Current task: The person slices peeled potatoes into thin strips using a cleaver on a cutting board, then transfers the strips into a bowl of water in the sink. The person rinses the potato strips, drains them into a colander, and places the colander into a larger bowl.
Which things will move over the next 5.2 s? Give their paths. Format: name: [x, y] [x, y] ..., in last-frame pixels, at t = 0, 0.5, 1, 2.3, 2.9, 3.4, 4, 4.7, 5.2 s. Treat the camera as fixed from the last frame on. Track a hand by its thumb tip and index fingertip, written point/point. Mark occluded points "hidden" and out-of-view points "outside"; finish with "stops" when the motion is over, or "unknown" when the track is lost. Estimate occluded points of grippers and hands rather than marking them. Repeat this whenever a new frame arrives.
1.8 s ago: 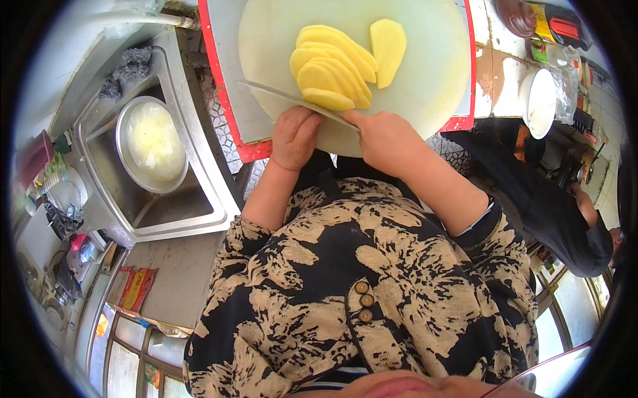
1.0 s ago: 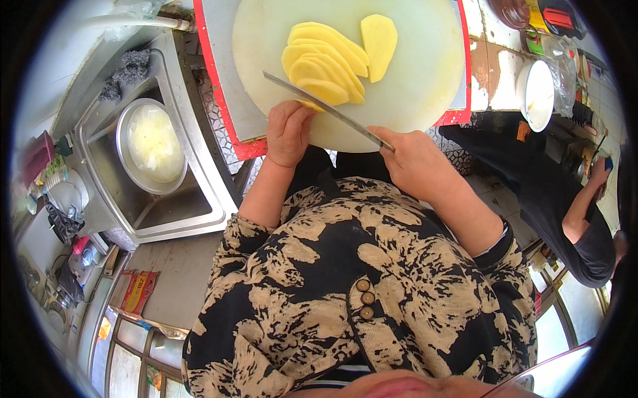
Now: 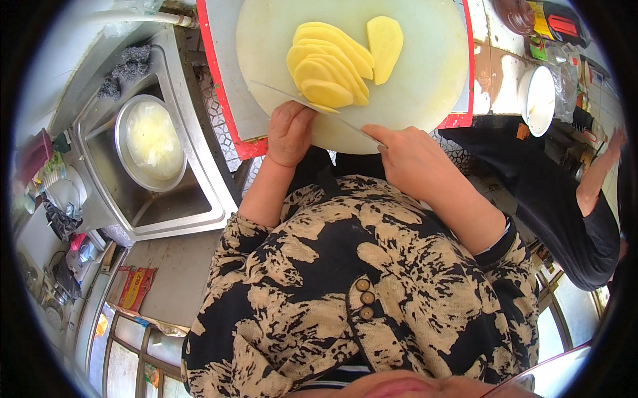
steel cleaver with wooden handle: [314, 107] [298, 100] [391, 39] [420, 26] [420, 26] [420, 26] [420, 26] [420, 26] [411, 27]
stack of potato slices: [330, 65] [330, 65] [330, 65] [329, 64] [319, 74] [328, 67] [338, 75] [338, 79] [340, 80]
single potato slice: [385, 47] [385, 47] [385, 47] [346, 37] [307, 54] hidden hidden hidden hidden
small potato end piece: [315, 108] [313, 106] [312, 95] hidden hidden hidden hidden hidden hidden
left hand: [309, 114]/[313, 109] [307, 115]/[312, 109] [310, 109]/[310, 98] [333, 98]/[309, 49] [336, 100]/[308, 75] [336, 75]/[289, 31] [339, 91]/[300, 32] [339, 92]/[303, 37] [334, 90]/[305, 43]
right hand: [385, 150]/[369, 132] [358, 132]/[343, 118] [412, 107]/[410, 84] [355, 59]/[365, 40] [327, 61]/[326, 53] [336, 59]/[329, 35] [363, 71]/[360, 62] [393, 59]/[385, 47] [421, 95]/[438, 71]

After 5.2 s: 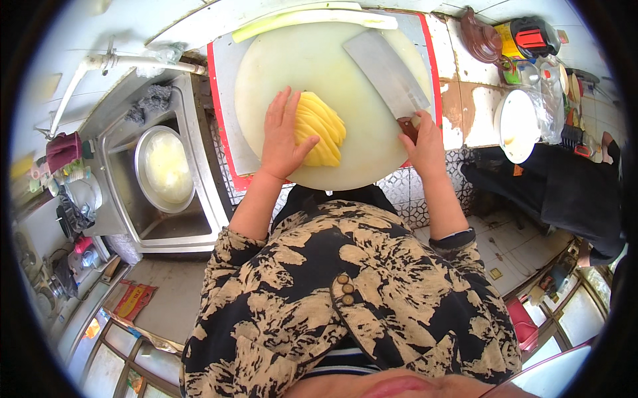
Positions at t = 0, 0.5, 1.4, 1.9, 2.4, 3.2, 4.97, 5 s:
steel cleaver with wooden handle: [389, 75] [367, 75] [294, 95] [289, 97] [285, 98] [295, 111] [311, 127] [312, 128]
stack of potato slices: [317, 127] [317, 127] [319, 129] [317, 129] [315, 131] [317, 137] [316, 146] [316, 146]
left hand: [321, 135]/[298, 95] [319, 129]/[315, 111] [320, 130]/[315, 108] [319, 130]/[313, 108] [319, 133]/[311, 108] [317, 139]/[308, 114] [312, 142]/[305, 124] [312, 142]/[304, 123]
right hand: [403, 136]/[417, 113] [382, 138]/[386, 113] [347, 115]/[346, 108] [343, 113]/[345, 110] [338, 114]/[340, 111] [357, 128]/[354, 124] [376, 145]/[374, 142] [377, 145]/[375, 143]

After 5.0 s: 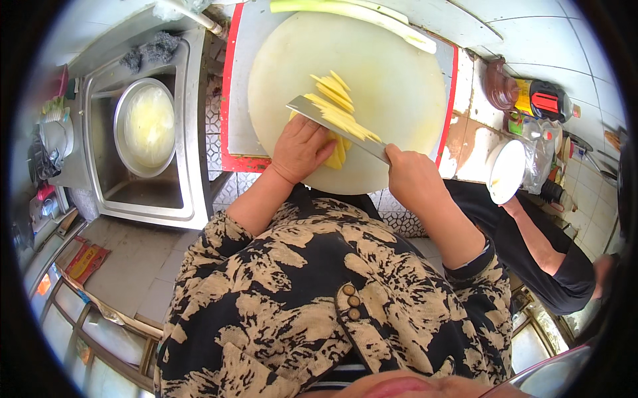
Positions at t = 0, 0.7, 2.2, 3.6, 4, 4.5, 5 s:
steel cleaver with wooden handle: [339, 129] [316, 107] [318, 107] [343, 104] [264, 110] [262, 113] [325, 102]
stack of potato slices: [334, 147] [335, 142] [334, 147] [463, 164] stops
bunch of potato strips: [341, 119] [341, 119] [341, 119] [334, 96] [257, 96] [231, 96] [220, 95]
left hand: [331, 142]/[330, 122] [332, 141]/[332, 120] [332, 143]/[330, 124] [348, 123]/[347, 87] [287, 112]/[280, 91] [224, 82]/[216, 74] [262, 113]/[261, 102]
right hand: [394, 164]/[392, 161] [374, 141]/[373, 143] [368, 135]/[370, 134] [396, 130]/[389, 126] [324, 118]/[312, 110] [325, 115]/[307, 111] [376, 165]/[381, 141]

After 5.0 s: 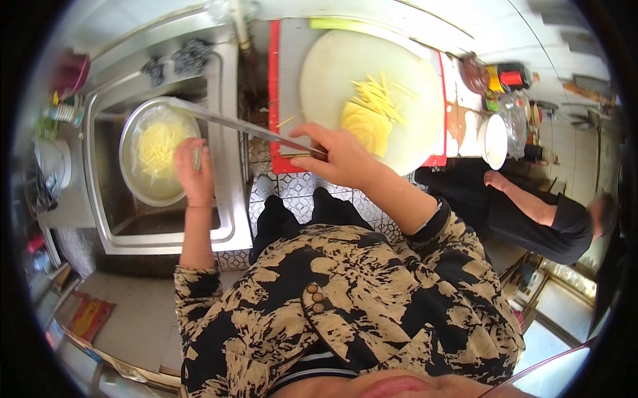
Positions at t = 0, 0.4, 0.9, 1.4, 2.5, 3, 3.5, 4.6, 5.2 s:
steel cleaver with wooden handle: [239, 124] [387, 104] [370, 110] [377, 99] [344, 122] [336, 117] [344, 124] [340, 107] [336, 106]
single potato strip: [285, 121] [285, 121] [249, 131] hidden hidden hidden hidden hidden hidden
left hand: [204, 149]/[199, 140] [317, 155]/[319, 141] [231, 136]/[228, 133] [150, 153]/[150, 150] [340, 139]/[344, 123] stops
right hand: [302, 161]/[301, 138] [406, 154]/[400, 153] [398, 158]/[394, 157] [399, 150]/[392, 141] [399, 145]/[392, 131] [389, 139]/[386, 134] [403, 144]/[399, 140] [390, 130]/[389, 130] [380, 129]/[383, 130]

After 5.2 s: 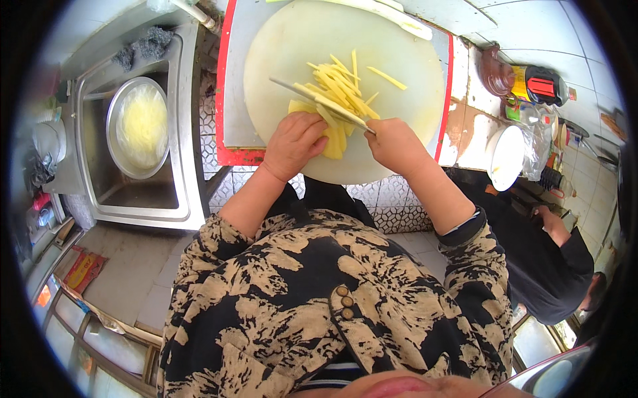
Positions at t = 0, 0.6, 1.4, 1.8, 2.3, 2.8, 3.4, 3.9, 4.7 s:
steel cleaver with wooden handle: [321, 101] [348, 96] [112, 146] [124, 132] [126, 147] [398, 63] [352, 114] [325, 97] [330, 87]
stack of potato slices: [327, 131] [333, 147] [333, 147] [333, 147] [333, 147] [333, 147] [385, 151] [363, 131] [357, 122]
bunch of potato strips: [332, 102] [341, 90] [135, 121] [144, 103] [158, 108] [158, 108] [158, 108] hidden hidden
left hand: [323, 139]/[325, 123] [273, 128]/[267, 112] [132, 119]/[120, 113] [114, 104]/[107, 106] [105, 109]/[85, 105] [312, 139]/[317, 127] [342, 124]/[348, 109] [337, 123]/[340, 111] [339, 123]/[340, 113]
right hand: [369, 135]/[373, 136] [412, 135]/[403, 116] [139, 129]/[128, 129] [151, 114]/[139, 114] [155, 123]/[143, 122] [409, 122]/[407, 127] [401, 144]/[400, 138] [376, 124]/[374, 120] [376, 116]/[376, 114]

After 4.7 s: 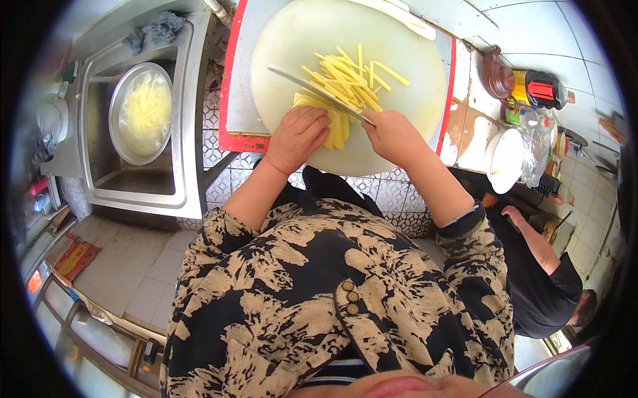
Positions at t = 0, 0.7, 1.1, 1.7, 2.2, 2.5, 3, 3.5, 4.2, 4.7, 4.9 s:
steel cleaver with wooden handle: [319, 92] [322, 111] [321, 88] [303, 113] [305, 109] [324, 108] [316, 107] [314, 109] [331, 98] [322, 121] [316, 128]
stack of potato slices: [331, 124] [333, 132] [333, 129] [331, 140] [329, 135] [325, 130] [325, 131] [324, 132] [317, 131] [325, 128] [310, 132]
left hand: [326, 131]/[327, 120] [324, 133]/[326, 123] [325, 136]/[327, 126] [318, 138]/[320, 125] [319, 137]/[320, 126] [317, 137]/[318, 127] [317, 139]/[317, 130] [317, 138]/[316, 131] [307, 143]/[308, 129] [313, 135]/[315, 125] [309, 132]/[312, 123]
right hand: [367, 126]/[367, 124] [379, 145]/[379, 144] [364, 127]/[365, 125] [364, 140]/[361, 139] [363, 139]/[363, 139] [375, 148]/[374, 147] [367, 143]/[366, 143] [365, 144]/[366, 147] [372, 138]/[375, 135] [372, 158]/[373, 156] [370, 168]/[370, 165]

